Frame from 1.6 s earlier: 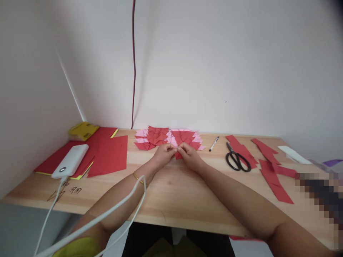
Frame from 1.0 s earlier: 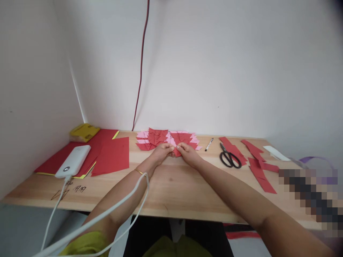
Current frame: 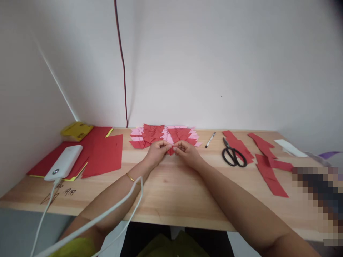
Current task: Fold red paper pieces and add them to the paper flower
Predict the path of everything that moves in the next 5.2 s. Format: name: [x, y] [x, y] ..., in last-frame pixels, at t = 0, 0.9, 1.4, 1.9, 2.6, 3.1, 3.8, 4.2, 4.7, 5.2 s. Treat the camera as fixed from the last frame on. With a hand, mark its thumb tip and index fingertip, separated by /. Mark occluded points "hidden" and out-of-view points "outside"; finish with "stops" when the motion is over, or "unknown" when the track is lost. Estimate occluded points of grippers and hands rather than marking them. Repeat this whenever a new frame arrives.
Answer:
left hand: [172, 146]/[171, 148] [173, 146]/[171, 149] [175, 147]/[174, 151] [180, 147]/[177, 148] [177, 151]/[173, 155] [174, 147]/[174, 153] [178, 151]/[172, 154] stops
right hand: [174, 148]/[175, 149] [173, 152]/[174, 154] [174, 152]/[175, 153] [176, 149]/[179, 150] [177, 146]/[178, 148] [177, 146]/[178, 149] [180, 143]/[178, 148] [179, 143]/[180, 149] [177, 145]/[178, 151] [180, 144]/[179, 149]

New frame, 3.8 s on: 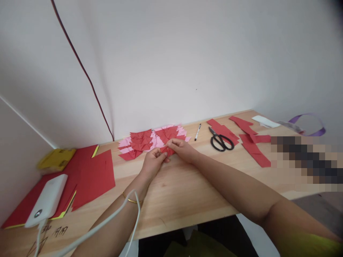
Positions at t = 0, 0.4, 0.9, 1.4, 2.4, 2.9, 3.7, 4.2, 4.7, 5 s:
left hand: [169, 153]/[164, 157] [169, 153]/[166, 156] [166, 151]/[165, 154] [167, 153]/[166, 153] [166, 152]/[161, 148] [163, 150]/[157, 147] [166, 154]/[162, 151] [161, 149]/[157, 149] [157, 146]/[157, 148] [161, 148]/[159, 151]
right hand: [168, 144]/[168, 149] [168, 144]/[171, 149] [166, 147]/[169, 152] [168, 145]/[169, 150] [167, 151]/[171, 147] [175, 138]/[177, 137] [164, 154]/[164, 155] [165, 155]/[165, 155] [164, 155]/[164, 154] [165, 149]/[169, 151]

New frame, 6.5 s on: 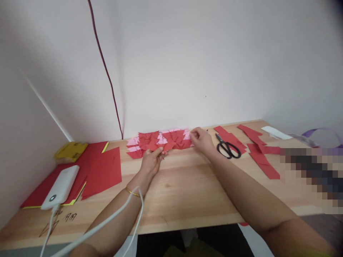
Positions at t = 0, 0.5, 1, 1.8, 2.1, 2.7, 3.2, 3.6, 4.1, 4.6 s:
white pen with black tip: [207, 131] [204, 136] [177, 132] [152, 161] [157, 162] [161, 160] [164, 160] [165, 159] [165, 159] [160, 159]
left hand: [163, 147]/[159, 151] [166, 151]/[161, 152] [168, 151]/[164, 153] [170, 152]/[170, 151] stops
right hand: [191, 136]/[190, 135] [205, 140]/[204, 139] [187, 137]/[189, 132] [174, 153]/[169, 149] [174, 152]/[172, 147] [173, 152]/[173, 153] [172, 152]/[172, 153] [173, 153]/[172, 154] [173, 153]/[172, 153] [173, 150]/[173, 152]

